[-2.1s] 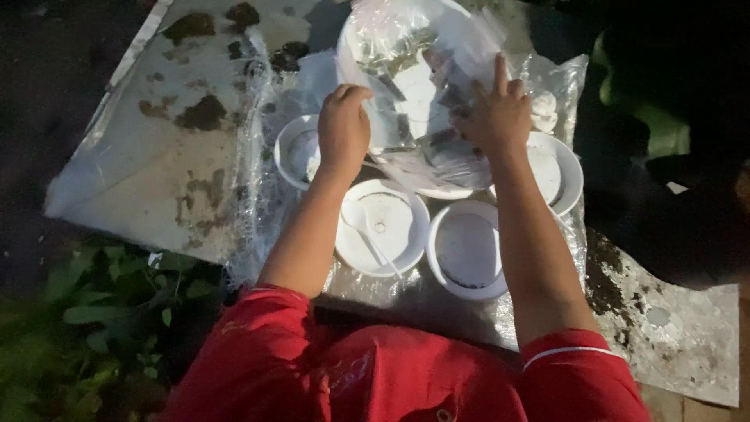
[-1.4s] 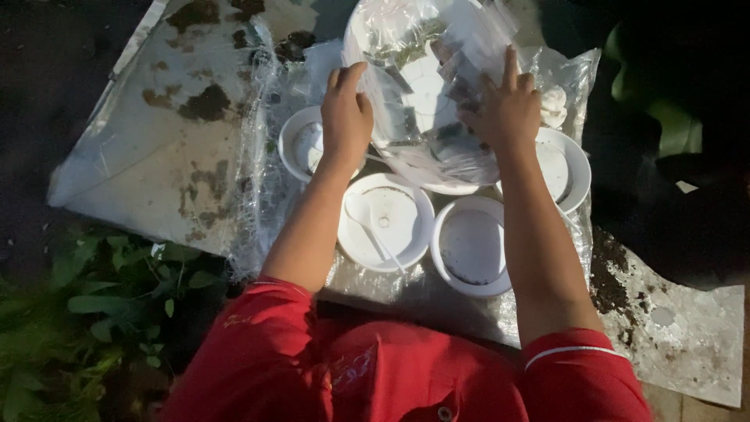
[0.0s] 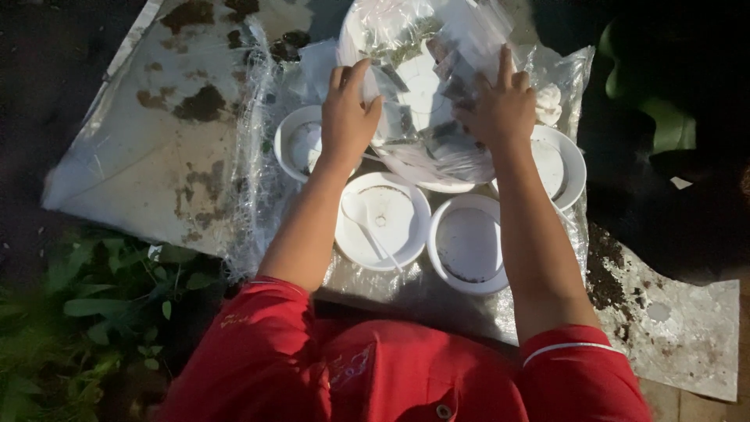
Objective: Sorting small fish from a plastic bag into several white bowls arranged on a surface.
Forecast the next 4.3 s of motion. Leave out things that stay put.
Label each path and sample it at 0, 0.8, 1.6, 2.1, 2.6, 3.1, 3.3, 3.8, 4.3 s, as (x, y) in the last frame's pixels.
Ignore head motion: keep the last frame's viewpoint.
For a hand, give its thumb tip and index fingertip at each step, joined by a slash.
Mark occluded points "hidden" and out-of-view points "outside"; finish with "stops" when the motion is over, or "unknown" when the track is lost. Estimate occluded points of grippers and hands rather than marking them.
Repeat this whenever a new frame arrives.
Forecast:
stack of clear packets with green seeds: (394, 28) (394, 28) (394, 28) (394, 28) (394, 28) (396, 18) (396, 21) (392, 29) (375, 26)
stack of clear packets with brown seeds: (471, 56) (472, 57) (469, 57) (469, 57) (463, 57) (475, 53) (483, 54) (496, 58) (496, 58)
left hand: (380, 96)/(370, 62) (352, 76)/(345, 54) (374, 97)/(385, 86) (370, 94)/(385, 84) (382, 78)/(371, 45) (396, 33)/(374, 1) (395, 43)/outside (369, 40)/(378, 30) (448, 67)/(438, 17)
right hand: (456, 109)/(478, 75) (456, 108)/(480, 78) (457, 107)/(479, 77) (455, 108)/(478, 75) (451, 111)/(471, 74) (456, 115)/(472, 82) (462, 111)/(470, 83) (492, 133)/(492, 92) (484, 141)/(476, 96)

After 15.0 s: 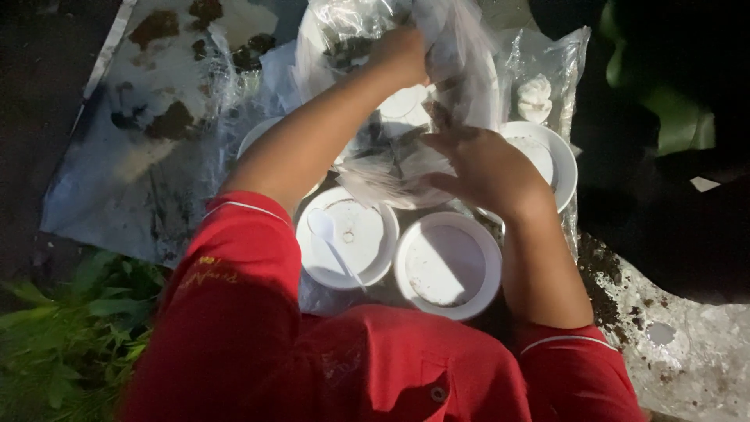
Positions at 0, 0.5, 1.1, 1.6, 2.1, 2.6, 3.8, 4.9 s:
stack of clear packets with dark seeds: (325, 87) (325, 87) (325, 87) (325, 87) (328, 93) (347, 105) (341, 96) (348, 111)
stack of clear packets with grey seeds: (389, 175) (389, 175) (404, 174) (399, 173) (395, 168) (391, 170) (409, 163) (409, 163)
left hand: (426, 87)/(413, 60) (425, 86)/(426, 91) (405, 156)/(409, 142) (378, 165)/(376, 164) (325, 122)/(333, 120) (328, 125)/(321, 108) (303, 110)/(300, 91) (313, 112)/(311, 95)
right hand: (426, 181)/(423, 137) (430, 182)/(420, 135) (428, 181)/(430, 143) (423, 174)/(422, 170) (450, 170)/(420, 164) (388, 179)/(353, 175) (332, 131)/(335, 143) (433, 149)/(427, 147)

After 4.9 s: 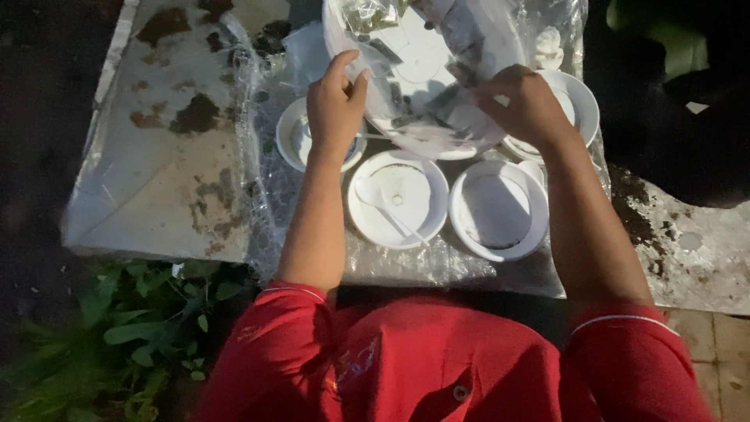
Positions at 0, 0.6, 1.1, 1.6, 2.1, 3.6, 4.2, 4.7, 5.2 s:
left hand: (366, 73)/(362, 57) (369, 72)/(364, 65) (375, 74)/(362, 72) (365, 78)/(367, 70) stops
right hand: (477, 97)/(470, 97) (473, 122)/(486, 134) (473, 122)/(481, 136) stops

